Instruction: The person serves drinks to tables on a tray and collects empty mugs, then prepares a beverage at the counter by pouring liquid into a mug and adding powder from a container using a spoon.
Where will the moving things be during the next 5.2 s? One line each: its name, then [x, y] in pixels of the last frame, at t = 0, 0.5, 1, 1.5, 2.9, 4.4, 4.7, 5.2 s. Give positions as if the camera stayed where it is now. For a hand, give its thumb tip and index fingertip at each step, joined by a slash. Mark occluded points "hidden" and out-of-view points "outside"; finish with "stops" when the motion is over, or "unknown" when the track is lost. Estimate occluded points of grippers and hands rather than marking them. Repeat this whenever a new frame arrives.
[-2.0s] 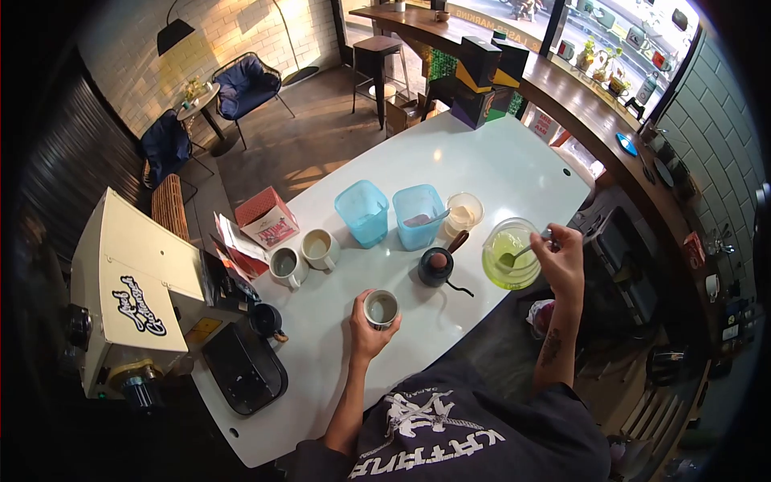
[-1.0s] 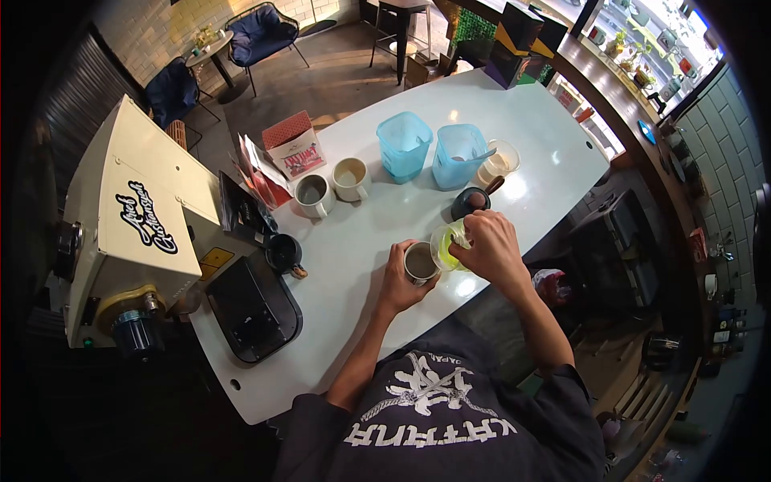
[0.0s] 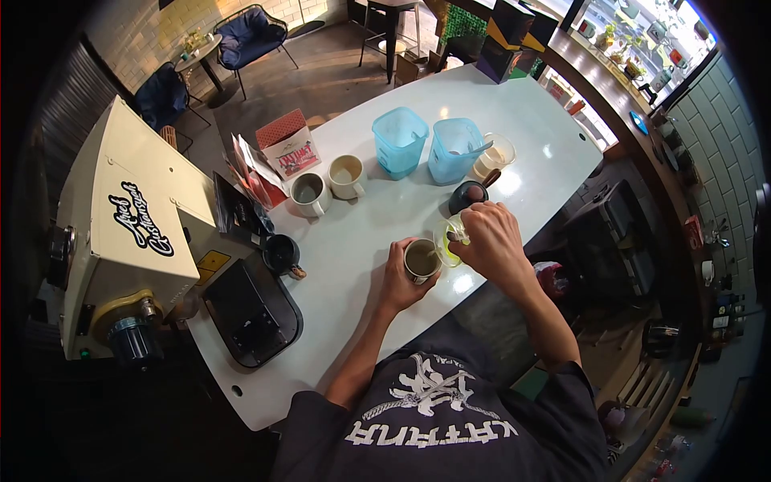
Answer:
glass pitcher with spoon: [449, 242] [443, 244] [440, 245] [439, 249] [506, 241] [521, 220] [517, 214] [517, 204]
right hand: [453, 244]/[473, 235] [450, 247]/[465, 237] [450, 249]/[462, 237] [447, 251]/[459, 242] [526, 226]/[538, 241] [540, 216]/[538, 231] [537, 207]/[537, 226] [538, 195]/[537, 213]

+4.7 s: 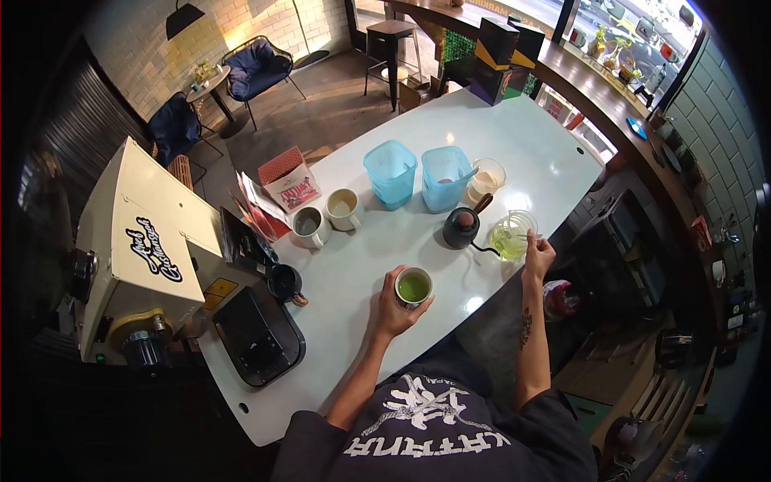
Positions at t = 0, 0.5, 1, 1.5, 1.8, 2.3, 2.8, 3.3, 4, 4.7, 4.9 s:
round dark serving tray: hidden hidden [579, 473] [579, 473] [579, 473] [579, 473] [565, 479] outside [550, 480] [469, 414] [433, 408]
right hand: [531, 228]/[532, 247] [530, 215]/[531, 234] [534, 253]/[550, 255] [553, 314]/[559, 319] [570, 383]/[571, 386] outside outside outside outside [539, 411]/[543, 407] [509, 385]/[511, 382]

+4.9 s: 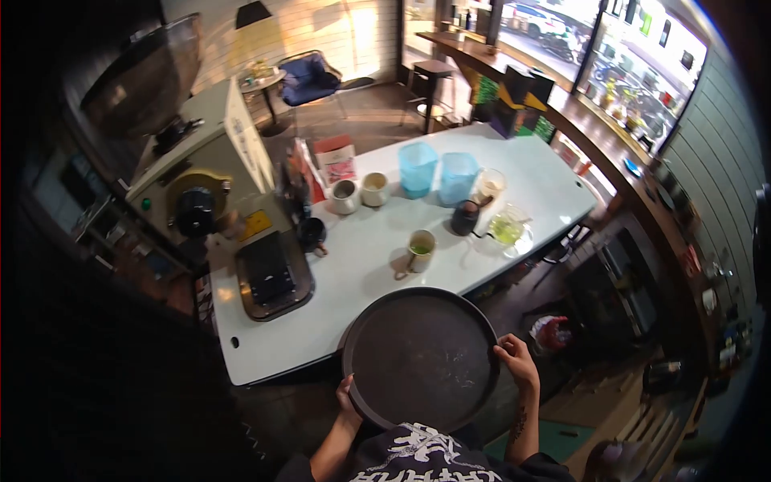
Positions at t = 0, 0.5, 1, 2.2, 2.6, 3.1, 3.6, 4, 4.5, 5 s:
ceramic mug with brown handle: [420, 249] [420, 249] [423, 239] [225, 435] [193, 403] [162, 357] [155, 326] [157, 292] [161, 230] [179, 190]
round dark serving tray: [420, 360] [375, 339] [365, 347] [261, 423] [179, 406] [149, 350] [144, 321] [148, 288] [153, 226] [173, 183]
left hand: [345, 377]/[363, 369] [320, 396]/[334, 376] [338, 424]/[339, 403] outside/[271, 471] [204, 461]/[204, 452] [139, 379]/[146, 370] [123, 318]/[134, 314] [133, 284]/[142, 282] [139, 232]/[145, 231] [156, 192]/[162, 192]
right hand: [494, 349]/[496, 347] [422, 267]/[435, 236] [414, 254]/[418, 225] [236, 458]/[205, 419] [177, 356]/[178, 342] [175, 325]/[179, 315] [172, 326]/[179, 317] [168, 290]/[175, 284] [172, 220]/[179, 213] [194, 180]/[201, 176]

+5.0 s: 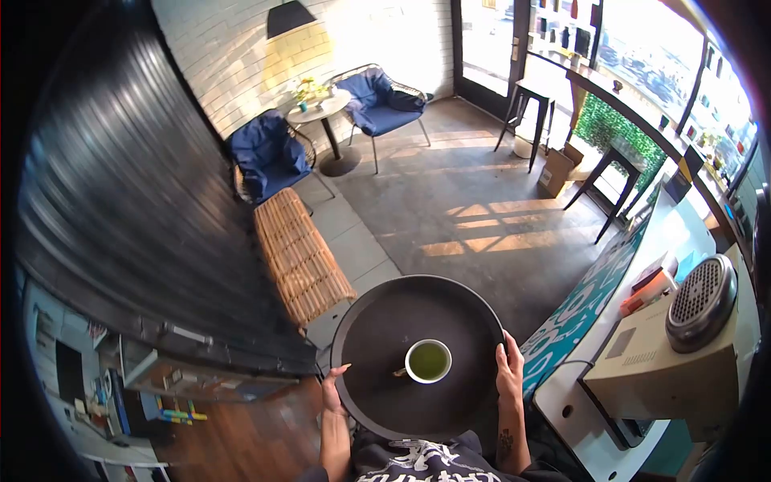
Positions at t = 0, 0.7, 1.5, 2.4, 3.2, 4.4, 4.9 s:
ceramic mug with brown handle: [428, 361] [438, 203] [478, 115] [527, 91] [585, 88] [598, 92] [599, 91]
round dark serving tray: [418, 358] [434, 203] [472, 113] [523, 88] [582, 87] [595, 91] [596, 91]
left hand: [336, 369]/[353, 364] [371, 197]/[383, 201] [428, 108]/[438, 111] [496, 78]/[501, 81] [558, 76]/[563, 79] [573, 77]/[577, 80] [576, 77]/[579, 80]
right hand: [499, 345]/[499, 330] [497, 204]/[500, 199] [518, 117]/[519, 117] [554, 101]/[557, 102] [607, 98]/[609, 99] [614, 81]/[622, 81] [618, 90]/[622, 88]

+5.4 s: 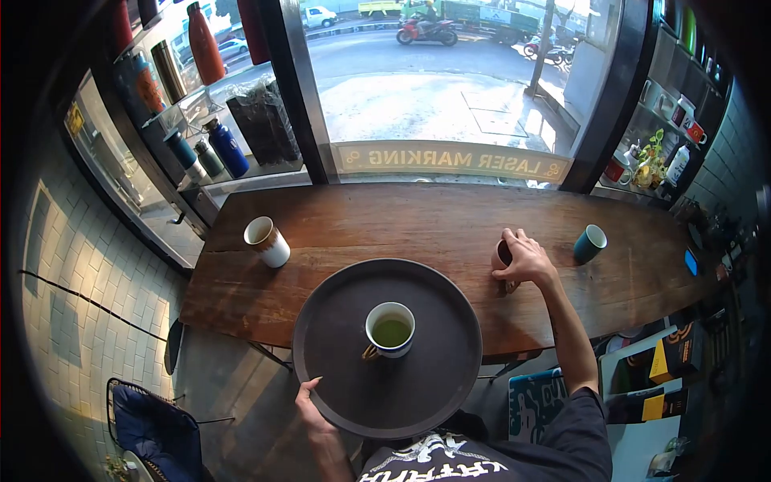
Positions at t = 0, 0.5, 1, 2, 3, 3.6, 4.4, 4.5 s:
ceramic mug with brown handle: [390, 329] [396, 325] [405, 316] [432, 224] stops
round dark serving tray: [388, 348] [397, 347] [400, 346] [401, 344] [413, 344] [439, 354] [327, 450] [298, 458]
round brown cup: [507, 255] [516, 260] [516, 260] [516, 260] [516, 259] [531, 281] [343, 433] [299, 432]
left hand: [312, 379]/[323, 370] [324, 382]/[335, 370] [328, 382]/[341, 371] [330, 380]/[341, 368] [334, 389]/[351, 368] [377, 409]/[395, 389] [291, 477]/[301, 469] outside/[283, 475]
right hand: [499, 278]/[506, 232] [437, 337]/[427, 268] [407, 343]/[399, 296] [421, 243]/[448, 206] [516, 275]/[504, 288] [534, 295]/[524, 314] [367, 450]/[359, 451] [322, 445]/[320, 450]

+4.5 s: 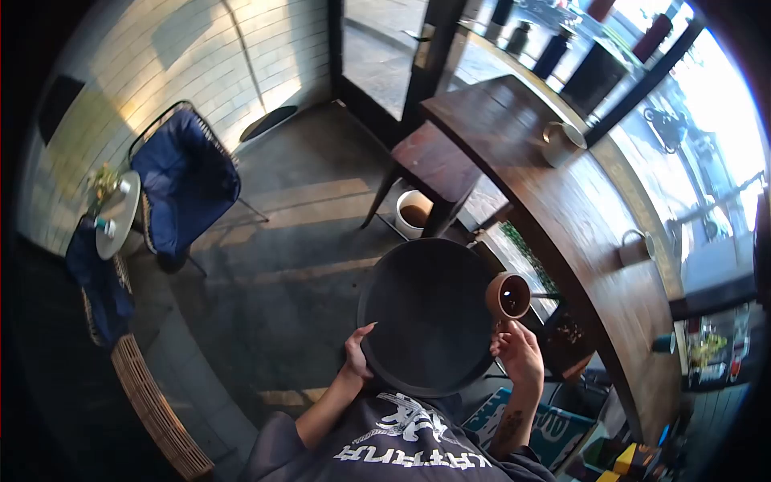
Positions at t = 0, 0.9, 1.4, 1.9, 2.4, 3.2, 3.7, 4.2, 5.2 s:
round dark serving tray: [428, 317] [346, 287] [361, 300] [363, 293] [356, 299] [275, 401] outside outside hidden
round brown cup: [508, 296] [397, 219] [423, 214] [429, 203] [415, 211] [240, 389] outside outside hidden
left hand: [365, 328]/[383, 323] [304, 315]/[312, 307] [318, 327]/[325, 324] [327, 322]/[330, 318] [314, 329]/[324, 322] [282, 457]/[274, 437] outside outside unknown
right hand: [516, 322]/[500, 326] [400, 228]/[398, 233] [421, 217]/[426, 221] [428, 207]/[432, 208] [419, 217]/[419, 219] [256, 383]/[272, 389] outside outside unknown

